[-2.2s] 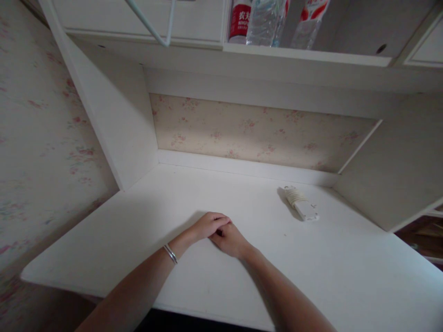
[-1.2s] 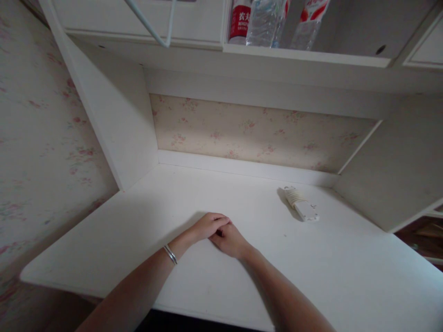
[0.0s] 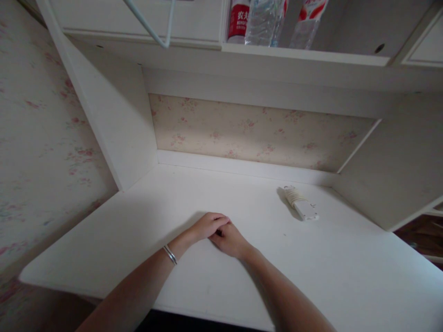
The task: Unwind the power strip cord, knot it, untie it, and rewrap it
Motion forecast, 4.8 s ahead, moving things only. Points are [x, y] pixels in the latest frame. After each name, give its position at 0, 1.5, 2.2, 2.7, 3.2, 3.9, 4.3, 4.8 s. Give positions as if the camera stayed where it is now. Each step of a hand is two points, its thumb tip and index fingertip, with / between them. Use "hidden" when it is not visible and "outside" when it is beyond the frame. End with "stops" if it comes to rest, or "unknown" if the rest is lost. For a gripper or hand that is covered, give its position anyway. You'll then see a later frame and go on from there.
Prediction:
white power strip with cord: [300, 203] [300, 203] [300, 203] [300, 203] [294, 199] [266, 195] [247, 193] [229, 195]
left hand: [229, 220]/[233, 225] [229, 220]/[232, 224] [228, 220]/[232, 225] [228, 217]/[232, 225] [229, 222]/[231, 222] [229, 224]/[232, 225] [232, 216]/[237, 219] [224, 204]/[232, 211]
right hand: [210, 235]/[207, 235] [211, 235]/[207, 236] [210, 234]/[206, 235] [213, 233]/[211, 239] [290, 202]/[298, 195] unknown

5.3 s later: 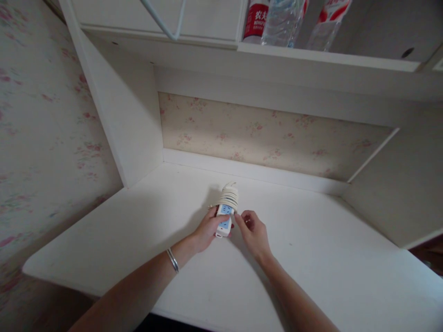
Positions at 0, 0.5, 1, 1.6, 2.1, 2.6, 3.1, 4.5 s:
white power strip with cord: [227, 208] [235, 219] [229, 204] [228, 206] [242, 237] [226, 208] [231, 209] [236, 223]
left hand: [232, 217]/[232, 210] [237, 226]/[239, 219] [224, 213]/[231, 209] [222, 211]/[228, 210] [227, 240]/[238, 234] [220, 210]/[225, 209] [222, 214]/[229, 211] [221, 224]/[232, 218]
right hand: [237, 217]/[237, 218] [248, 213]/[247, 211] [263, 207]/[262, 213] [285, 205]/[282, 207] unknown

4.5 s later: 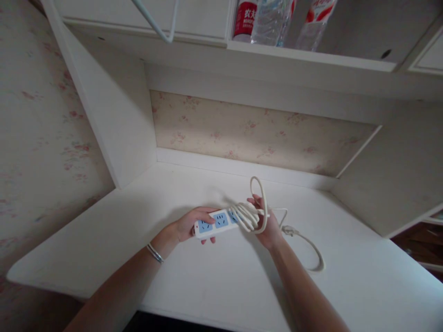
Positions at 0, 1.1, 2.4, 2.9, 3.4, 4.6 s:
white power strip with cord: [227, 219] [216, 213] [199, 196] [153, 215] [137, 163] [149, 184]
left hand: [214, 221]/[225, 215] [209, 214]/[217, 212] [189, 197]/[201, 193] [148, 195]/[159, 197] [138, 165]/[140, 163] [156, 184]/[149, 189]
right hand: [257, 201]/[253, 199] [264, 201]/[265, 201] [251, 204]/[254, 204] [270, 201]/[274, 199] [245, 214]/[243, 212] [306, 216]/[310, 221]

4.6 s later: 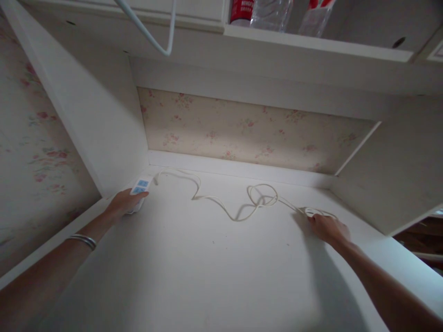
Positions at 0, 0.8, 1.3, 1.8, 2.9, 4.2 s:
white power strip with cord: [139, 192] [139, 193] [160, 209] [165, 212] [136, 207] [135, 205]
left hand: [148, 191]/[141, 197] [145, 199]/[136, 197] [157, 216]/[155, 197] [160, 222]/[163, 206] [161, 209]/[164, 199] [209, 239]/[205, 239]
right hand: [309, 218]/[313, 223] [303, 213]/[302, 209] [212, 233]/[207, 235] [197, 249]/[190, 253] [292, 205]/[297, 193] [276, 208]/[281, 202]

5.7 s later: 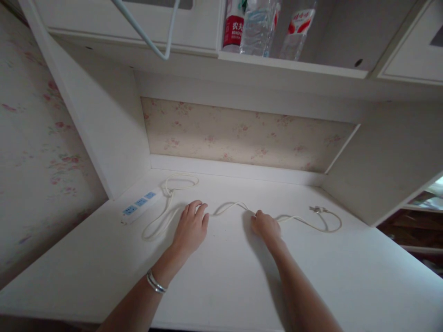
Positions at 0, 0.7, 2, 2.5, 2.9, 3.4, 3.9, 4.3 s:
left hand: [206, 215]/[209, 206] [223, 224]/[229, 219] [205, 205]/[206, 203] [210, 210]/[210, 216] [210, 218]/[211, 217] [192, 197]/[190, 197] [196, 168]/[197, 178] [216, 178]/[215, 193]
right hand: [255, 217]/[258, 219] [222, 226]/[216, 220] unknown

